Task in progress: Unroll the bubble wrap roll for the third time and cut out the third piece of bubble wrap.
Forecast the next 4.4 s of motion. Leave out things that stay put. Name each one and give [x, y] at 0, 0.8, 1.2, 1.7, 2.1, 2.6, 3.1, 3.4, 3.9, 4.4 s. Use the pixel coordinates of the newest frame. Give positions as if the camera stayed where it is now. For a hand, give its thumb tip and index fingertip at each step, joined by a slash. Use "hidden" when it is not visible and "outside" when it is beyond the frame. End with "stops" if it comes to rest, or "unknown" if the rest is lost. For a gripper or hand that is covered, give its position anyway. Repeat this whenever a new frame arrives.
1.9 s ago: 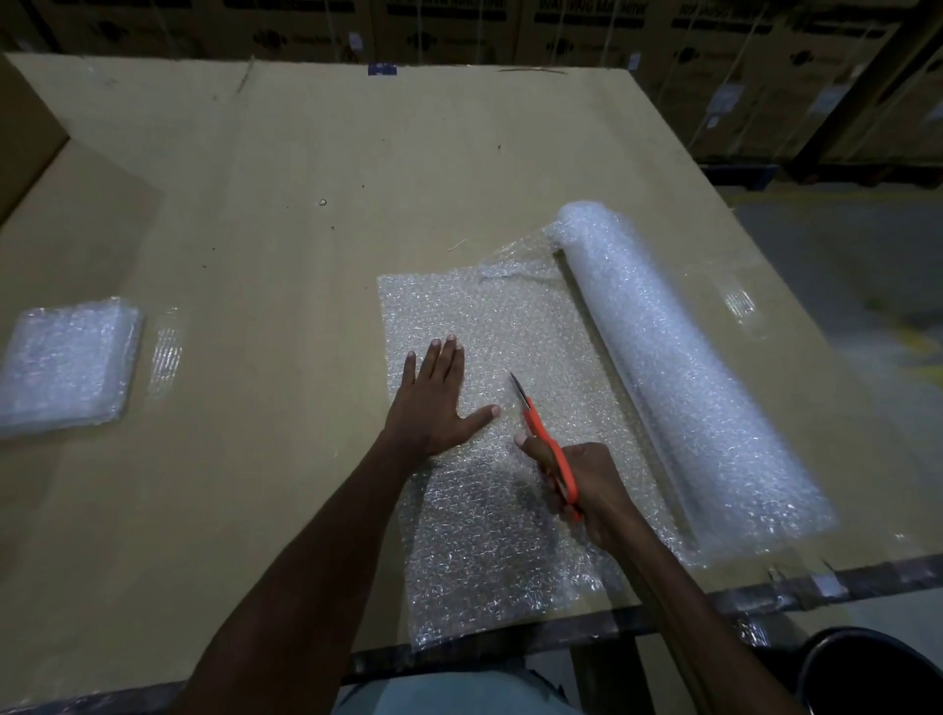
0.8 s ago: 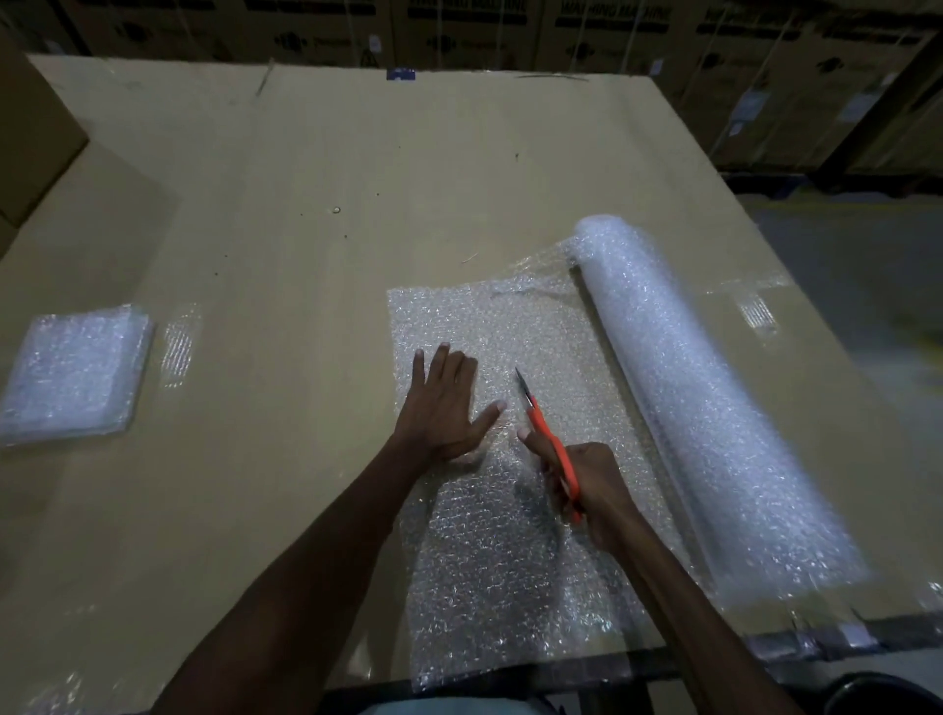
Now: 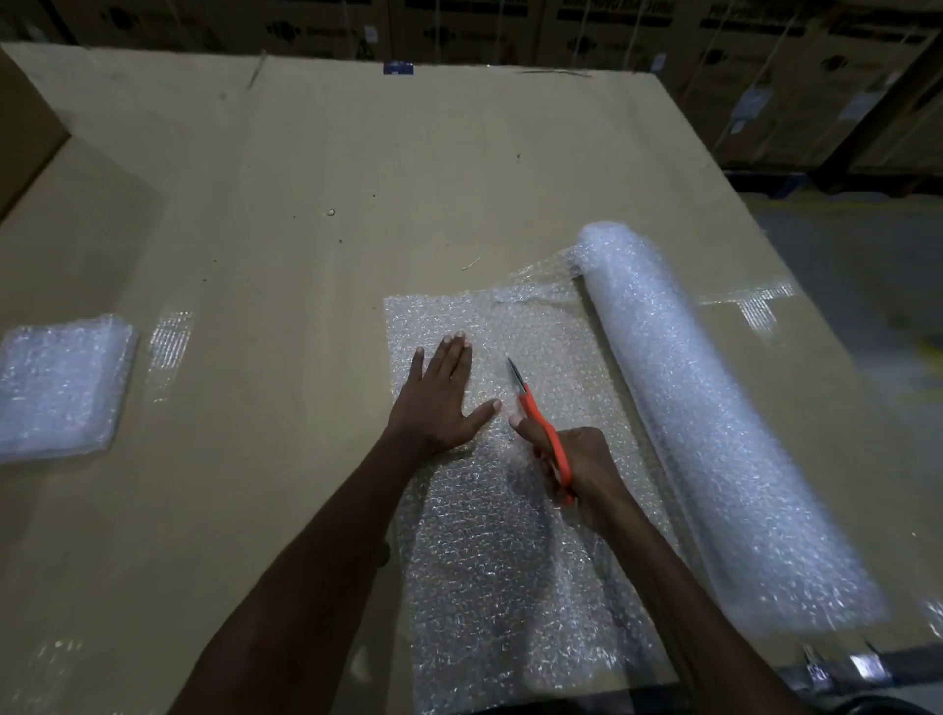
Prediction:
orange-handled scissors: [539, 420] [547, 418] [538, 414] [554, 432] [531, 423] [521, 405] [507, 408] [510, 412] [502, 385] [509, 416]
cut piece of bubble wrap: [471, 489] [463, 474] [458, 474] [445, 477] [449, 477] [444, 472] [439, 475] [437, 475] [438, 472] [425, 475]
left hand: [495, 400]/[464, 343] [481, 364]/[460, 320] [478, 367]/[456, 318] [470, 366]/[451, 318] [470, 368]/[445, 316] [467, 369]/[441, 316] [461, 370]/[436, 316] [458, 372]/[436, 316] stops
right hand: [511, 419]/[532, 459] [523, 416]/[533, 453] [515, 405]/[519, 447] [538, 430]/[537, 476] [510, 421]/[519, 461] [498, 391]/[501, 436] [483, 402]/[489, 446] [488, 407]/[497, 447] [479, 372]/[485, 415] [493, 412]/[501, 457]

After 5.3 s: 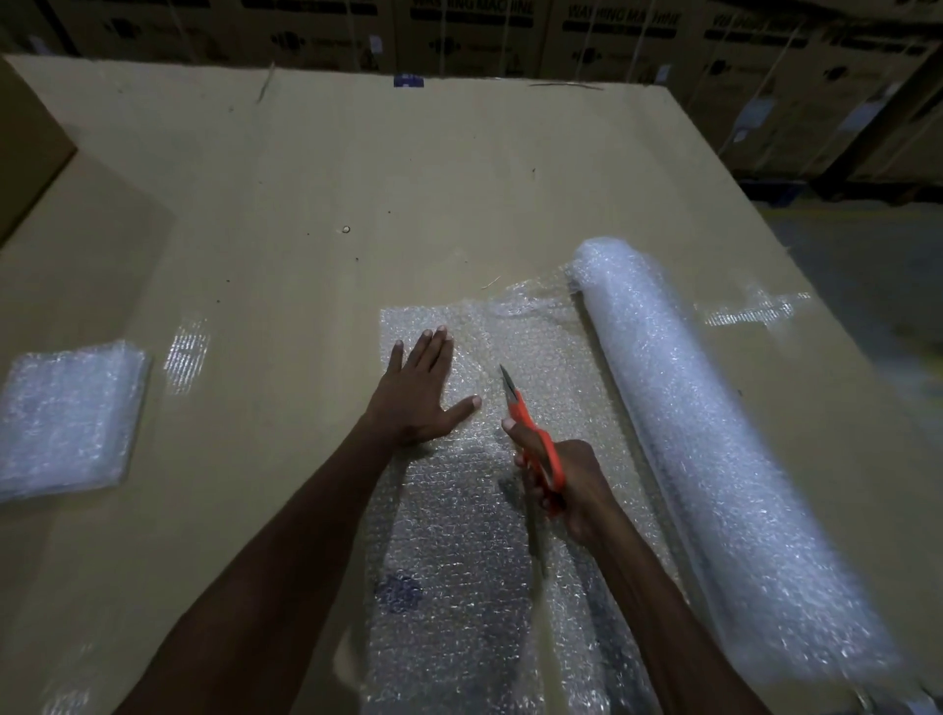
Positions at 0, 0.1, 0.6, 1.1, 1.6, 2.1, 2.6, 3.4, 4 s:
orange-handled scissors: [529, 423] [526, 421] [519, 411] [516, 404] [510, 389] [511, 387] [501, 369] [492, 355] [527, 360]
cut piece of bubble wrap: [454, 501] [455, 503] [455, 503] [455, 501] [454, 497] [452, 483] [448, 481] [448, 477] [435, 465]
left hand: [478, 398]/[447, 336] [476, 399]/[445, 337] [474, 405]/[439, 344] [474, 409]/[437, 346] [471, 413]/[436, 348] [470, 363]/[452, 317] [468, 370]/[447, 323] [467, 375]/[448, 327] [452, 361]/[433, 314]
right hand: [505, 422]/[512, 461] [503, 421]/[511, 460] [492, 409]/[503, 450] [487, 402]/[498, 440] [483, 389]/[498, 426] [487, 383]/[497, 420] [474, 367]/[488, 402] [467, 352]/[479, 385] [509, 373]/[530, 391]

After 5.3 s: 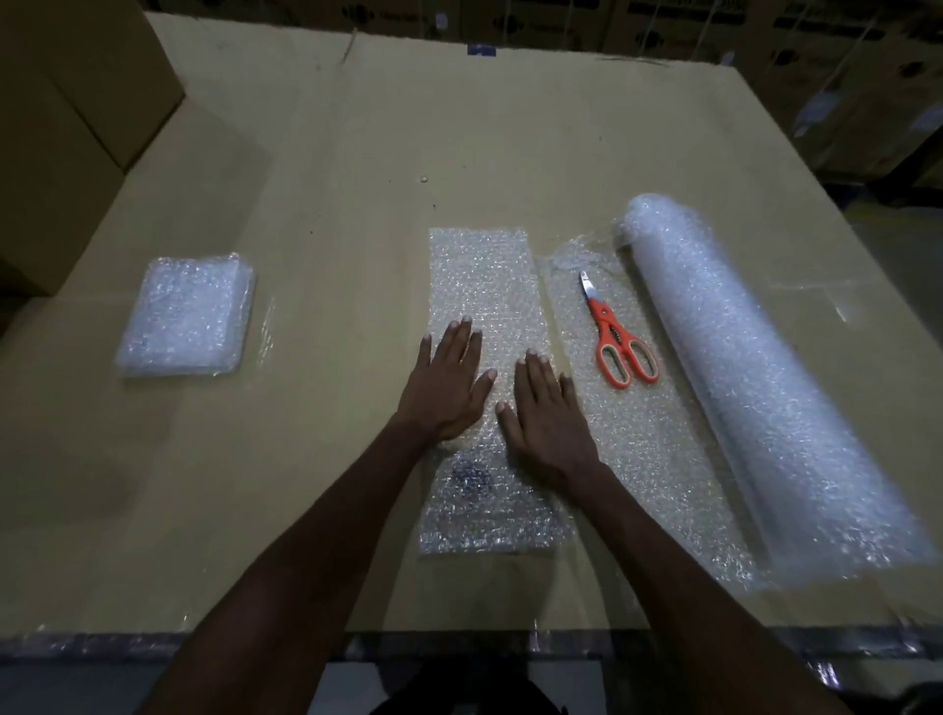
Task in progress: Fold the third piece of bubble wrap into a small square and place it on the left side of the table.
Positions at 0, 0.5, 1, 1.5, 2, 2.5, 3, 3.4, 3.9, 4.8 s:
cut piece of bubble wrap: [489, 383] [496, 395] [513, 434] [514, 427] [491, 351] [494, 317] [489, 310] [482, 324] [485, 381] [482, 382]
left hand: [489, 371]/[475, 330] [496, 545]/[480, 477] [497, 603]/[490, 555] [489, 522]/[486, 507] [425, 323]/[411, 278] [477, 315]/[457, 274] [482, 316]/[460, 289] [471, 340]/[454, 306] [467, 412]/[452, 368] [443, 370]/[428, 335]
right hand: [502, 402]/[522, 358] [522, 504]/[525, 459] [549, 560]/[536, 525] [546, 520]/[536, 506] [532, 316]/[531, 310] [515, 267]/[512, 264] [495, 261]/[505, 237] [471, 308]/[483, 272] [471, 378]/[483, 341] [521, 384]/[521, 371]

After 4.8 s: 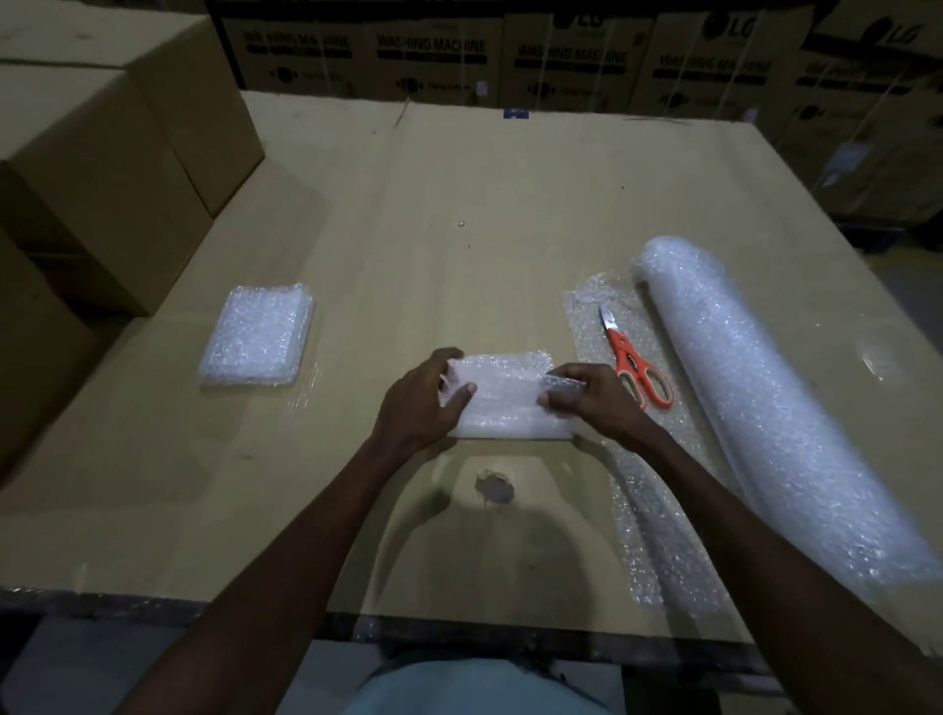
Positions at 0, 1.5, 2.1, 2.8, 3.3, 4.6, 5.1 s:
cut piece of bubble wrap: [505, 398] [503, 383] [514, 384] [474, 336] [296, 320] [282, 335] [277, 339]
left hand: [472, 386]/[459, 355] [492, 375]/[495, 348] [500, 380]/[473, 384] [442, 339]/[433, 340] [254, 311]/[246, 316] [249, 354]/[258, 310] [238, 335]/[246, 302]
right hand: [541, 401]/[541, 390] [515, 382]/[522, 371] [517, 383]/[527, 382] [493, 341]/[508, 332] [309, 324]/[318, 321] [254, 340]/[284, 303] [253, 341]/[288, 306]

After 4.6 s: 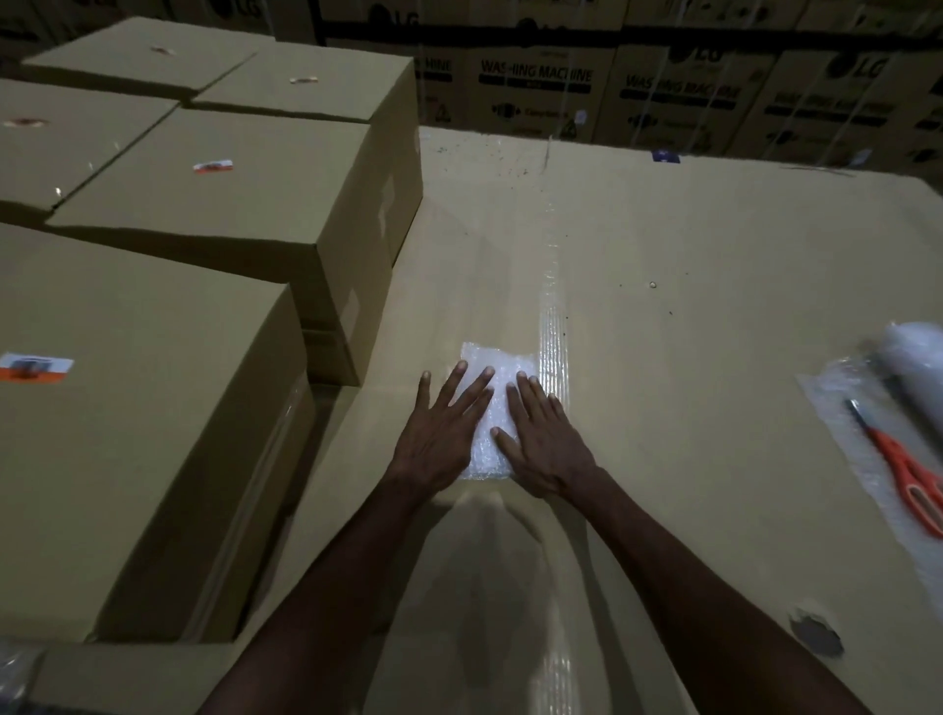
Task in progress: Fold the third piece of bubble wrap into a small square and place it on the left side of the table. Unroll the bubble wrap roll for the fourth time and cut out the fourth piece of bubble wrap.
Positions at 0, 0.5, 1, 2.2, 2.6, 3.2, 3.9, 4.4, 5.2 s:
orange-handled scissors: [902, 464] [902, 464] [902, 464] [899, 459] outside outside outside outside outside
bubble wrap roll: [919, 363] [919, 363] [919, 363] [919, 363] outside outside outside stops
left hand: [475, 437]/[485, 387] [474, 419]/[468, 377] [620, 421]/[600, 384] outside/[895, 503] [927, 574]/[862, 491] outside/[916, 492] outside/[906, 490] outside outside
right hand: [495, 426]/[513, 381] [492, 427]/[514, 384] [684, 429]/[703, 390] outside outside outside outside outside outside

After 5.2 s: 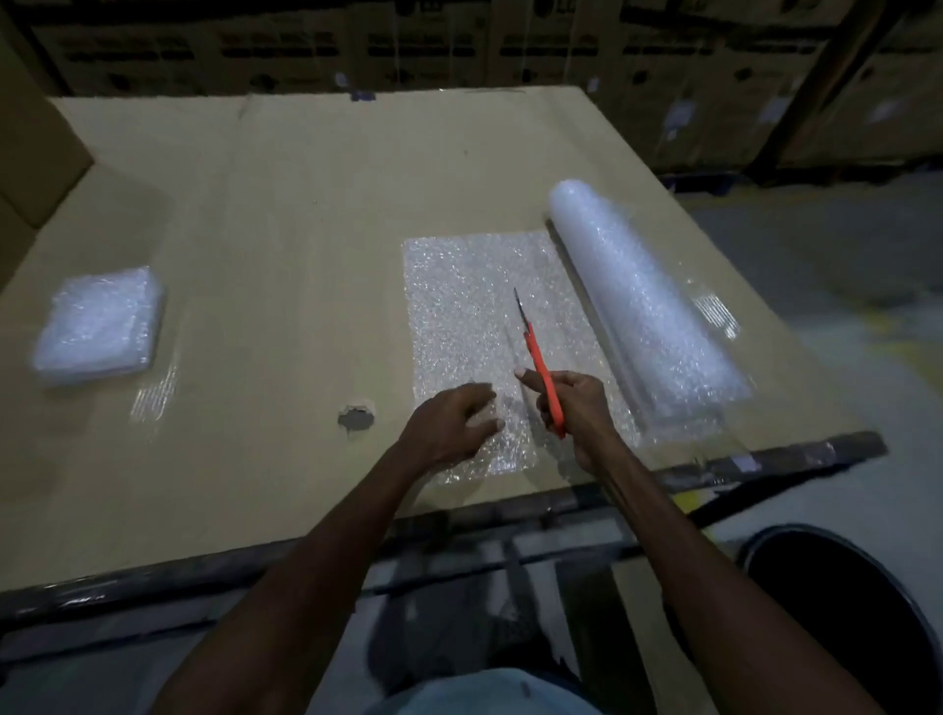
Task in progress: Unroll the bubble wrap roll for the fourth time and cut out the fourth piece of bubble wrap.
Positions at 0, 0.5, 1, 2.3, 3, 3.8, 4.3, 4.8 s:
orange-handled scissors: [538, 363] [559, 493] [574, 551] [566, 523] [557, 490] [547, 472] stops
left hand: [501, 419]/[492, 396] [491, 464]/[495, 451] [482, 459]/[493, 454] [491, 429]/[471, 389] [491, 429]/[470, 388] [490, 428]/[470, 388] [479, 398]/[458, 368] [477, 401]/[455, 362]
right hand: [518, 374]/[530, 393] [539, 487]/[548, 523] [558, 551]/[558, 589] [545, 532]/[552, 566] [535, 494]/[543, 532] [525, 473]/[534, 511] stops

